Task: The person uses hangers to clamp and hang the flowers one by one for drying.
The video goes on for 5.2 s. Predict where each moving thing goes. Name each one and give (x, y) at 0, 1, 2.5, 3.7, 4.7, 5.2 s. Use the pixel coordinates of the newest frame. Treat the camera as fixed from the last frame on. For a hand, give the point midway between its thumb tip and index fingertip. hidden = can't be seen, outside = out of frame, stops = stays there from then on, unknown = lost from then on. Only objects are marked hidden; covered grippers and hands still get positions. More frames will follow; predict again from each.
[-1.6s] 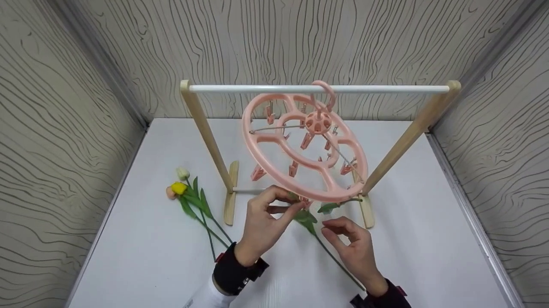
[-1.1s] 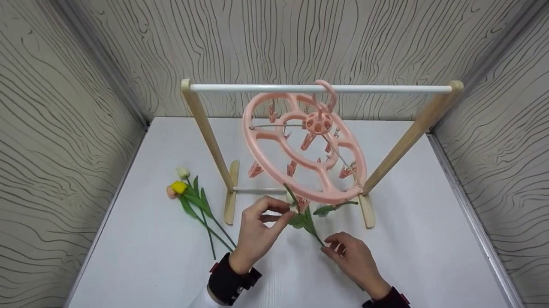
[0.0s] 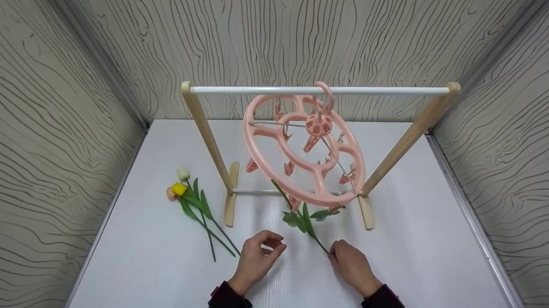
pale blue tulip: (314, 236) (291, 245) (289, 250) (299, 245) (290, 238) (278, 237)
left hand: (292, 250) (312, 262) (307, 258) (318, 250) (304, 245) (291, 239)
right hand: (337, 263) (327, 266) (334, 258) (340, 237) (320, 216) (311, 206)

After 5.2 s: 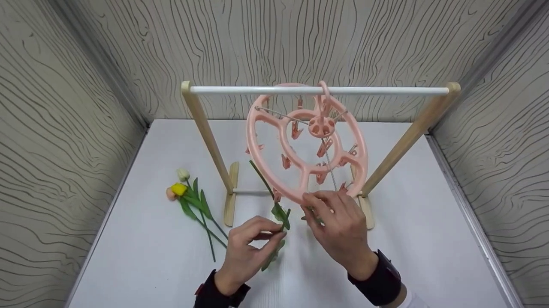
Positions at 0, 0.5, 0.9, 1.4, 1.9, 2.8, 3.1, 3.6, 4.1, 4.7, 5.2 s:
pale blue tulip: (279, 237) (276, 236) (275, 236) (274, 236) (274, 237) (274, 237) (273, 236) (268, 235) (261, 233) (257, 231) (256, 231)
left hand: (291, 239) (289, 237) (288, 237) (287, 237) (287, 237) (286, 236) (286, 236) (280, 235) (272, 233) (269, 232) (267, 231)
right hand: (312, 207) (331, 209) (348, 206) (363, 198) (366, 189) (366, 184) (367, 183) (388, 197) (323, 230) (288, 203) (278, 192)

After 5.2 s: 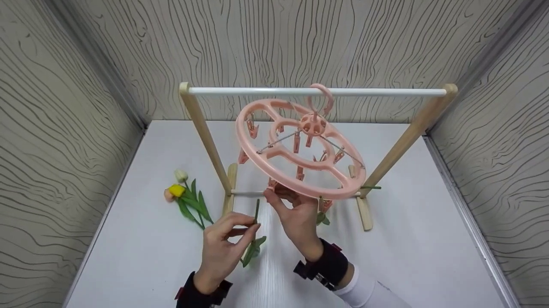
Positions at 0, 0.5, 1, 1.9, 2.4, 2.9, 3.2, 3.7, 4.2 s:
pale blue tulip: (255, 232) (254, 231) (262, 226) (291, 216) (295, 214) (291, 213) (293, 215) (300, 214) (294, 211)
left hand: (266, 233) (266, 230) (273, 223) (296, 211) (301, 211) (305, 210) (303, 209) (292, 217) (271, 224)
right hand: (277, 193) (283, 197) (296, 205) (311, 209) (310, 211) (308, 213) (310, 214) (315, 212) (307, 210)

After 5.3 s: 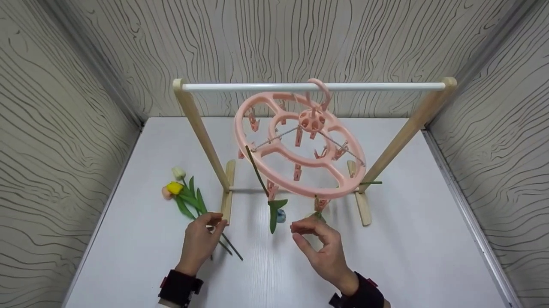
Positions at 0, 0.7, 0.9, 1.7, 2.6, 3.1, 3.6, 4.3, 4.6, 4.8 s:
yellow tulip: (200, 213) (200, 213) (200, 213) (202, 216) (229, 224) (259, 230) (282, 235) (292, 245) (296, 247) (297, 246)
left hand: (232, 226) (222, 236) (224, 235) (226, 231) (251, 235) (275, 241) (296, 242) (307, 245) stops
right hand: (300, 237) (308, 252) (309, 253) (309, 254) (308, 253) (309, 247) (315, 235) (313, 234) stops

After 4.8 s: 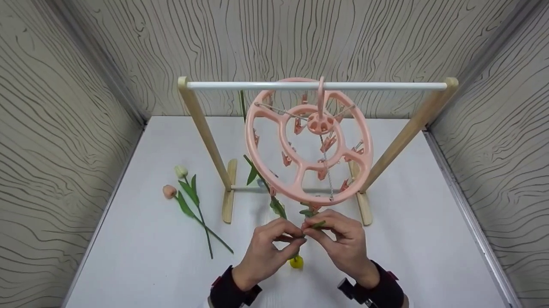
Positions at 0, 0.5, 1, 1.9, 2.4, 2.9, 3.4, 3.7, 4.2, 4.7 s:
pink round clip hanger: (311, 138) (311, 138) (311, 138) (314, 140) (317, 142) (316, 142) (318, 147) stops
left hand: (310, 246) (305, 243) (302, 239) (303, 239) (302, 236) (304, 236) (305, 235) (303, 233) stops
right hand: (311, 234) (339, 227) (366, 209) (346, 202) (344, 207) (337, 213) (325, 223) (319, 224) (313, 225) (308, 226)

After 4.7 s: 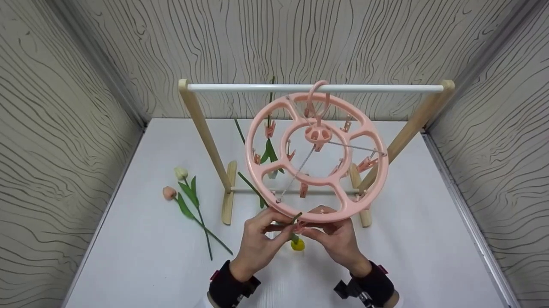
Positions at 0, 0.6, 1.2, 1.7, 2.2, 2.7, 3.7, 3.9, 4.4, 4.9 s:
pink round clip hanger: (317, 152) (317, 153) (316, 153) (315, 149) (316, 147) (314, 143) stops
yellow tulip: (294, 232) (298, 232) (300, 233) (304, 230) (306, 226) (314, 216) stops
left hand: (303, 231) (306, 230) (306, 230) (308, 229) (305, 231) (292, 233) (212, 225) (209, 229) (211, 233) (206, 232)
right hand: (308, 227) (306, 228) (308, 227) (312, 225) (316, 223) (324, 219) (340, 234) (342, 237) (343, 240) (341, 241)

